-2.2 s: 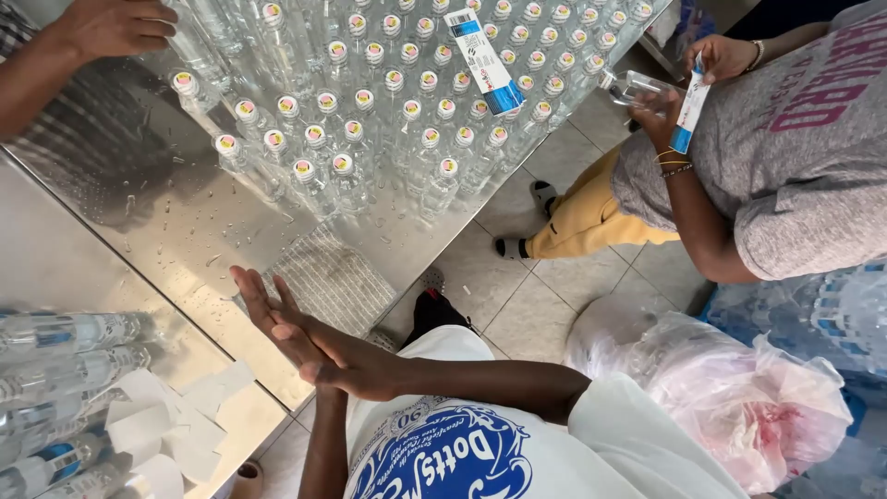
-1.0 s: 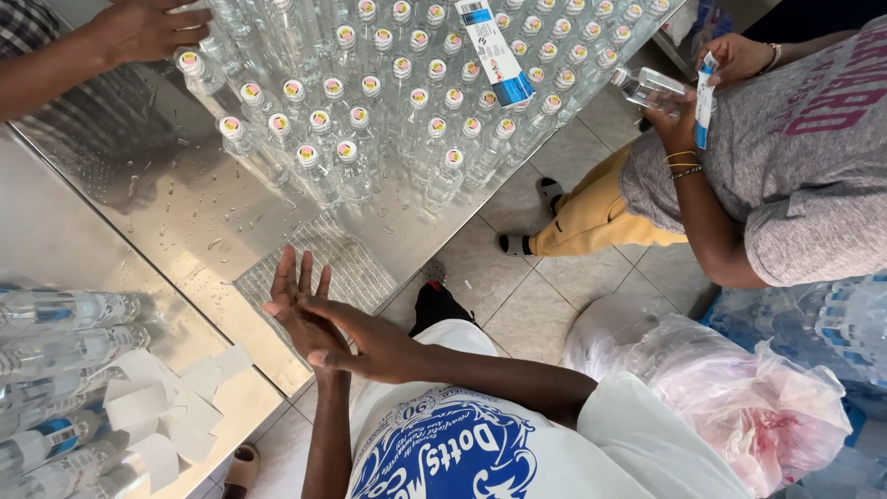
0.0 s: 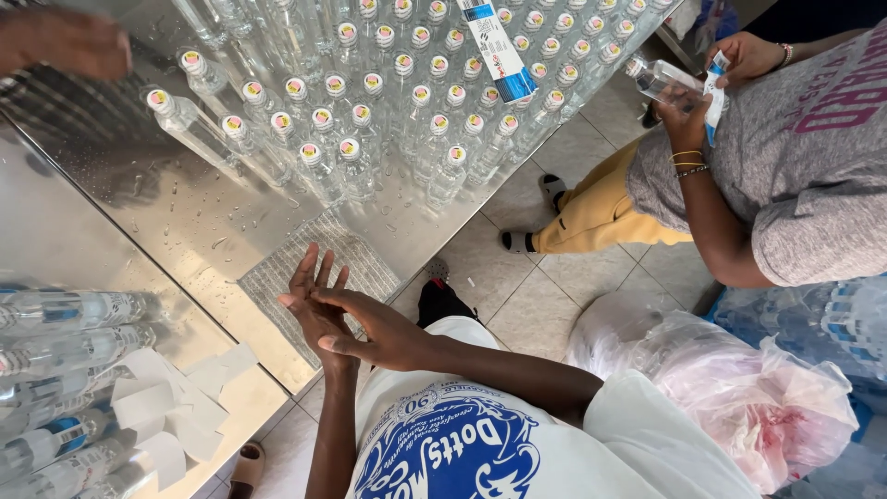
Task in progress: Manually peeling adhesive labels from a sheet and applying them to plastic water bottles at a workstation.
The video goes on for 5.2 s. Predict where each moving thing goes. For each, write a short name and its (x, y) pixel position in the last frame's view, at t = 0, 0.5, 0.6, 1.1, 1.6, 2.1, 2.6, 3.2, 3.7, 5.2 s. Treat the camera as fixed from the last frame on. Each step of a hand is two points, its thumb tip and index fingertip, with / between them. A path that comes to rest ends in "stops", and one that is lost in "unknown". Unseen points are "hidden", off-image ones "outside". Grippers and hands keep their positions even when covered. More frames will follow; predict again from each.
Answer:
clear plastic water bottle: (358, 175) (358, 175) (358, 175) (358, 175) (358, 175) (361, 178) (324, 274) (318, 266) stops
blue and white adhesive label: hidden hidden hidden hidden hidden hidden hidden (496, 44) (429, 140) (368, 292)
left hand: (280, 299)/(311, 254) (281, 300)/(318, 257) (283, 299)/(319, 258) (281, 302)/(317, 260) (278, 318)/(291, 298) (295, 329)/(301, 308) (338, 337)/(327, 322) (334, 337)/(325, 316) (325, 299)/(322, 274) (346, 298)/(345, 272)
right hand: (327, 345)/(312, 293) (325, 344)/(311, 289) (324, 346)/(311, 291) (323, 341)/(313, 292) (428, 212)/(439, 190) (350, 196)/(374, 163) (312, 293)/(327, 255) (515, 116)/(493, 90) (479, 159)/(489, 133) (356, 286)/(357, 277)

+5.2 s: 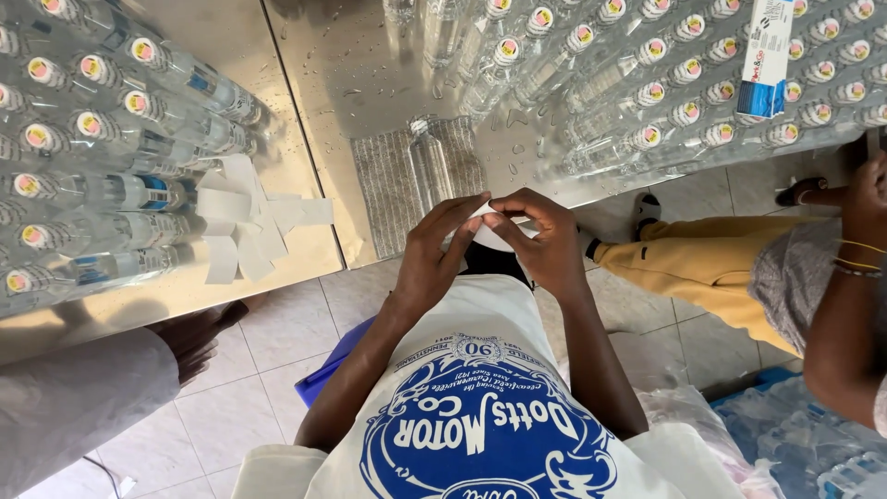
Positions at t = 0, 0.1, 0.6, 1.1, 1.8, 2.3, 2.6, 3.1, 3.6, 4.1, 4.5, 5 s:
blue and white adhesive label: (496, 229) (491, 239) (450, 248) (427, 246) (406, 204) (439, 204) (445, 210) (458, 203) (453, 203) (475, 191) (470, 197) (440, 195)
white backing paper strip: hidden hidden hidden hidden hidden hidden hidden (382, 196) (349, 207) (317, 219) (209, 214) (217, 204)
left hand: (474, 222)/(487, 197) (468, 216)/(485, 195) (431, 229)/(445, 216) (325, 228)/(334, 222) (438, 245)/(429, 221) (442, 232)/(441, 213) (420, 224)/(427, 213) (390, 208)/(415, 196) (357, 212)/(373, 205) (322, 217)/(342, 212) (235, 231)/(208, 250) (432, 224)/(412, 194)
right hand: (488, 216)/(492, 208) (481, 220)/(484, 211) (444, 242)/(438, 229) (433, 241)/(434, 232) (448, 212)/(444, 207) (457, 227)/(450, 222) (445, 227)/(444, 222) (483, 218)/(464, 194) (507, 206)/(484, 196) (513, 202)/(490, 203) (503, 207)/(488, 197) (420, 266)/(431, 204)

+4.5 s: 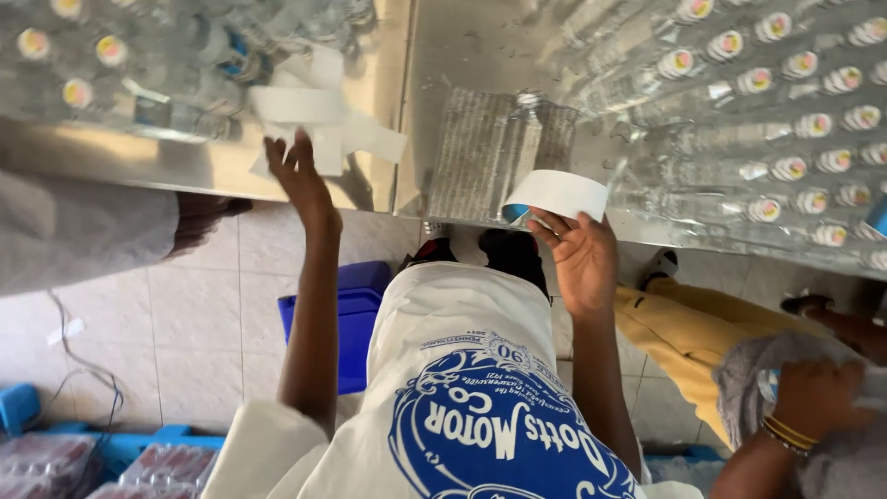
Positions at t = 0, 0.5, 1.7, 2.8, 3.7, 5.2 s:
clear plastic water bottle: (516, 152) (516, 152) (516, 152) (516, 152) (516, 152) (487, 144)
blue and white adhesive label: (557, 194) (528, 183) (513, 242) (500, 208) (502, 204) (506, 194)
white backing paper strip: (297, 105) (321, 101) hidden hidden hidden hidden
left hand: (304, 131)/(265, 139) (509, 206)/(503, 169) (502, 175)/(524, 187) (493, 218)/(487, 209) (488, 198)/(466, 178) (478, 160)/(441, 110)
right hand: (586, 218)/(575, 202) (492, 245)/(524, 188) (548, 229)/(551, 223) (538, 205)/(542, 203) (525, 207)/(527, 206) (513, 211)/(539, 177)

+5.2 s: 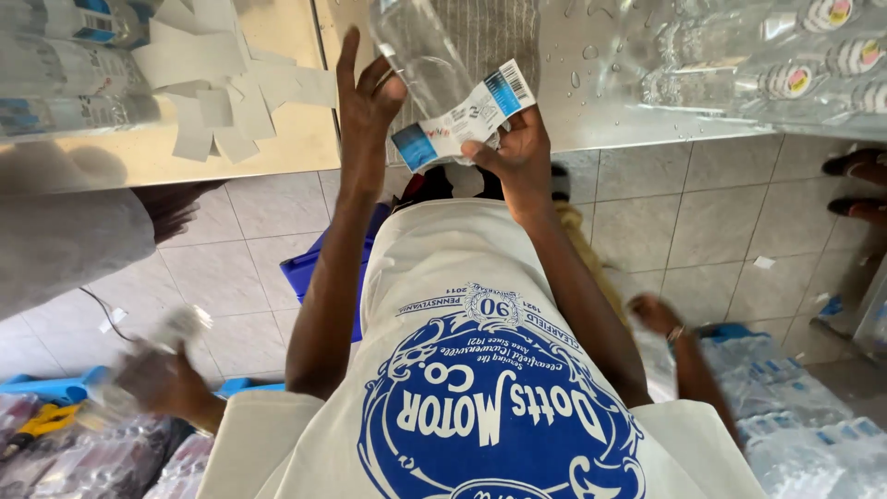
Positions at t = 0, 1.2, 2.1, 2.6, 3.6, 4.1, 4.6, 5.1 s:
clear plastic water bottle: (423, 62) (510, 107) (489, 144) (272, 68) outside stops
clear plastic water bottle: hidden hidden outside outside outside outside outside (359, 81)
blue and white adhesive label: (464, 119) hidden (447, 140) (375, 88) outside stops
gray striped cloth: (471, 49) (471, 49) (471, 49) (471, 49) (427, 78) (361, 70) (351, 69) (332, 78)
left hand: (400, 93)/(352, 29) (535, 152)/(516, 58) (462, 160)/(456, 100) (295, 120)/(257, 43) (395, 108)/(407, 61) (328, 104)/(332, 46) (338, 133)/(329, 55) (327, 143)/(315, 60)
right hand: (467, 145)/(496, 93) (487, 166)/(507, 104) (437, 163)/(475, 103) (255, 107)/(277, 27) (373, 147)/(375, 131) (508, 39)/(575, 24) outside (333, 108)/(380, 88)

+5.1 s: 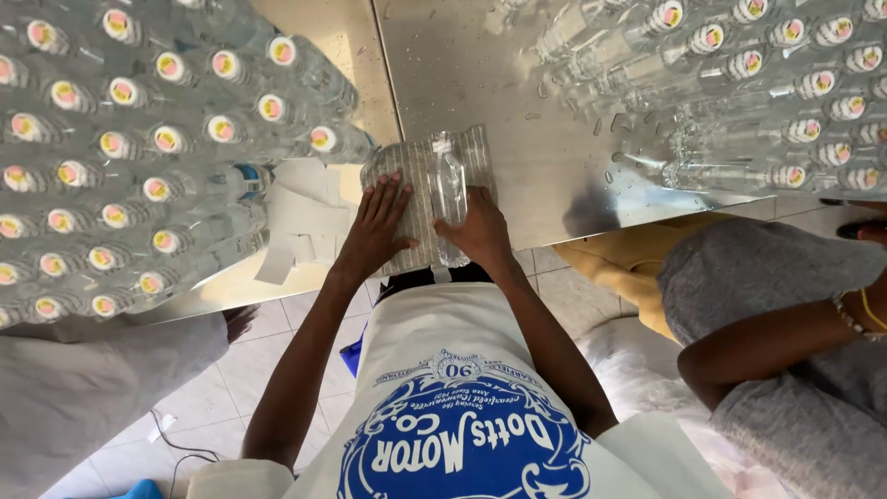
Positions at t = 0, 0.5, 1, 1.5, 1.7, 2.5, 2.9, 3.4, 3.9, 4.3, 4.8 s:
stack of blue and white labels: outside outside outside outside outside (542, 198) (521, 192) (519, 196) (520, 211) stops
left hand: (420, 247)/(412, 187) (413, 243)/(405, 185) (415, 241)/(403, 183) (419, 241)/(402, 185) (419, 239)/(401, 184) (415, 244)/(402, 190) (432, 221)/(418, 183) (458, 228)/(418, 176) (446, 135)/(446, 130) (443, 150)/(426, 121) (419, 201)/(416, 173)
right hand: (432, 221)/(462, 200) (468, 191)/(503, 166) (872, 103)/outside (869, 99)/outside outside (529, 233)/(564, 209) (510, 227)/(544, 206) (505, 221)/(534, 206) (422, 223)/(459, 185) (424, 223)/(462, 191) (510, 228)/(518, 213)

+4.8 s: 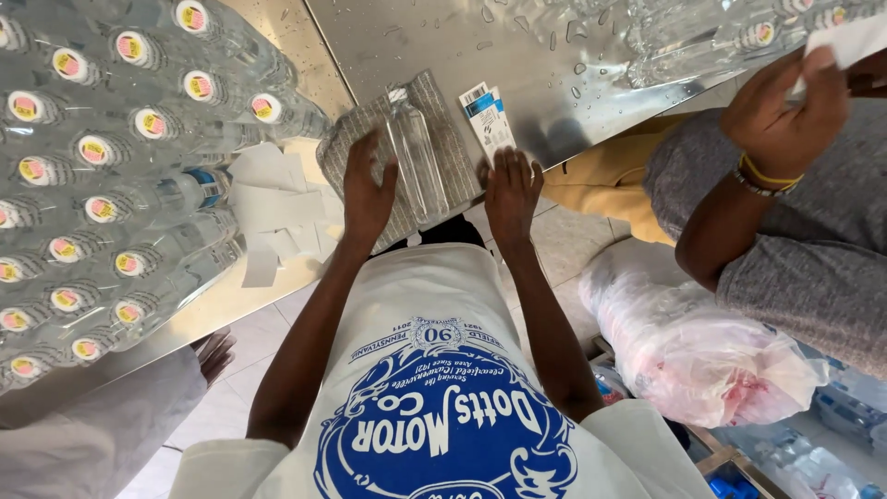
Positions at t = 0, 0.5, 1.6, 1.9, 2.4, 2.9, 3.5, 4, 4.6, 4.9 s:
blue and white adhesive label: (485, 128) (428, 189) (367, 249) (405, 198) (366, 201) (366, 244) (362, 249) (414, 203) (388, 246) (398, 253)
left hand: (392, 160)/(379, 130) (390, 186)/(368, 145) (337, 235)/(329, 212) (369, 241)/(358, 214) (358, 244)/(357, 220) (358, 250)/(354, 235) (346, 243)/(344, 225) (365, 244)/(372, 214) (383, 257)/(377, 220) (379, 260)/(367, 245)
right hand: (490, 168)/(496, 150) (480, 206)/(473, 188) (376, 238)/(376, 222) (432, 182)/(445, 163) (364, 252)/(370, 212) (373, 248)/(384, 220) (368, 255)/(357, 216) (442, 184)/(447, 174) (383, 269)/(387, 228) (389, 271)/(397, 237)

